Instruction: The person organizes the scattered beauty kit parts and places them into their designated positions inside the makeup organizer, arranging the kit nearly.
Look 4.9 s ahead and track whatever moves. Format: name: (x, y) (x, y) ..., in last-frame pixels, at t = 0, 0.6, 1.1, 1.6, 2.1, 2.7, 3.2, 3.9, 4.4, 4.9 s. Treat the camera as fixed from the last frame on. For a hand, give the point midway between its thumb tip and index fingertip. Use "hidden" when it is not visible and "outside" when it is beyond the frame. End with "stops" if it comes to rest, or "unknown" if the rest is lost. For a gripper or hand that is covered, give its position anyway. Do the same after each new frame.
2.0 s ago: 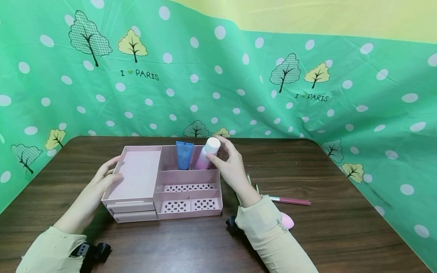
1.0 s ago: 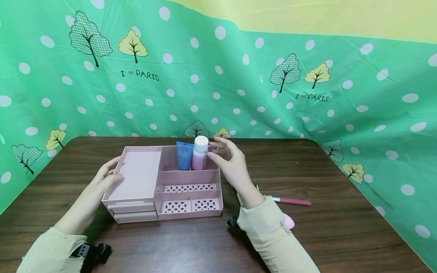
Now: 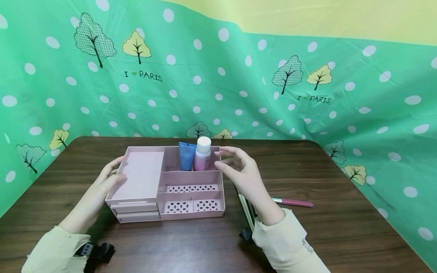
right hand: (224, 157) (234, 174) (241, 181) (239, 185) (239, 186) (245, 182) (247, 179) (259, 173) (267, 174) (277, 178)

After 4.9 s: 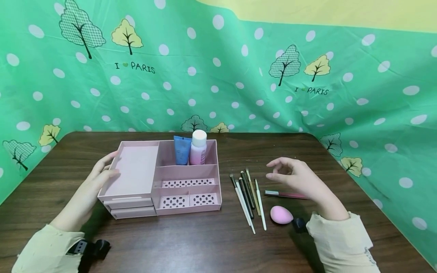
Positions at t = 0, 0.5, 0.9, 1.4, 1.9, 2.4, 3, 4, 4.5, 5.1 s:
pink lip gloss with silver cap: (287, 195) (287, 195) (287, 195) (287, 195) (281, 193) (282, 194) (281, 192) (273, 185) (269, 182) (265, 181)
right hand: (274, 172) (279, 181) (280, 185) (282, 190) (282, 194) (287, 198) (285, 195) (277, 187) (271, 185) (267, 184)

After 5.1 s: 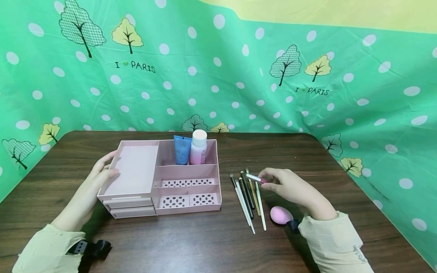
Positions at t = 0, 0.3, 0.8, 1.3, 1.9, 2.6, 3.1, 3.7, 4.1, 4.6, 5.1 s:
pink lip gloss with silver cap: (266, 182) (264, 181) (262, 179) (260, 178) (254, 179) (247, 180) (238, 181) (221, 177) (206, 176) (191, 175) (182, 174)
right hand: (267, 184) (266, 184) (265, 183) (264, 183) (257, 183) (250, 183) (240, 185) (222, 181) (208, 179) (192, 178) (181, 177)

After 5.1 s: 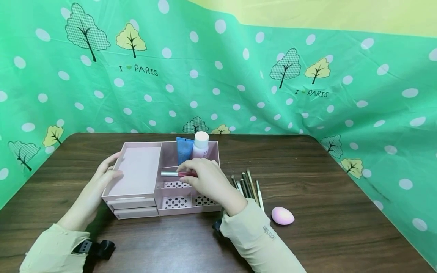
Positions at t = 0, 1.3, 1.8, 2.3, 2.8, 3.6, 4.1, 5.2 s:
pink lip gloss with silver cap: (184, 174) (188, 180) (188, 180) (188, 182) (186, 184) (193, 182) stops
right hand: (183, 177) (189, 182) (190, 182) (190, 183) (194, 184) (181, 187) (187, 195) (226, 206)

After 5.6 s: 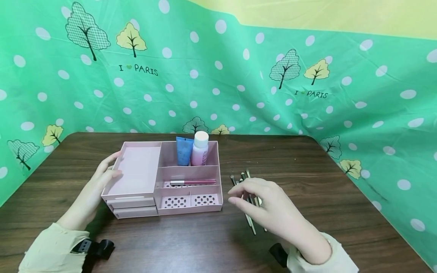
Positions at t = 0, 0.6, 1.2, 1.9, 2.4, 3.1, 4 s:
right hand: (237, 200) (247, 193) (244, 200) (243, 199) (255, 192) (268, 197) (279, 216)

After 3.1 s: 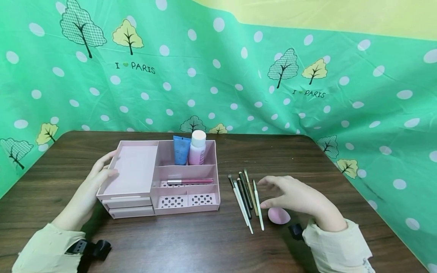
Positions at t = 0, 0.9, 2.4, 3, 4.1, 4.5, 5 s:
pink egg-shaped makeup sponge: (279, 215) (279, 217) (246, 183) (228, 187) (193, 197) (187, 191) (183, 190)
right hand: (265, 197) (277, 216) (247, 184) (229, 186) (195, 199) (191, 193) (189, 192)

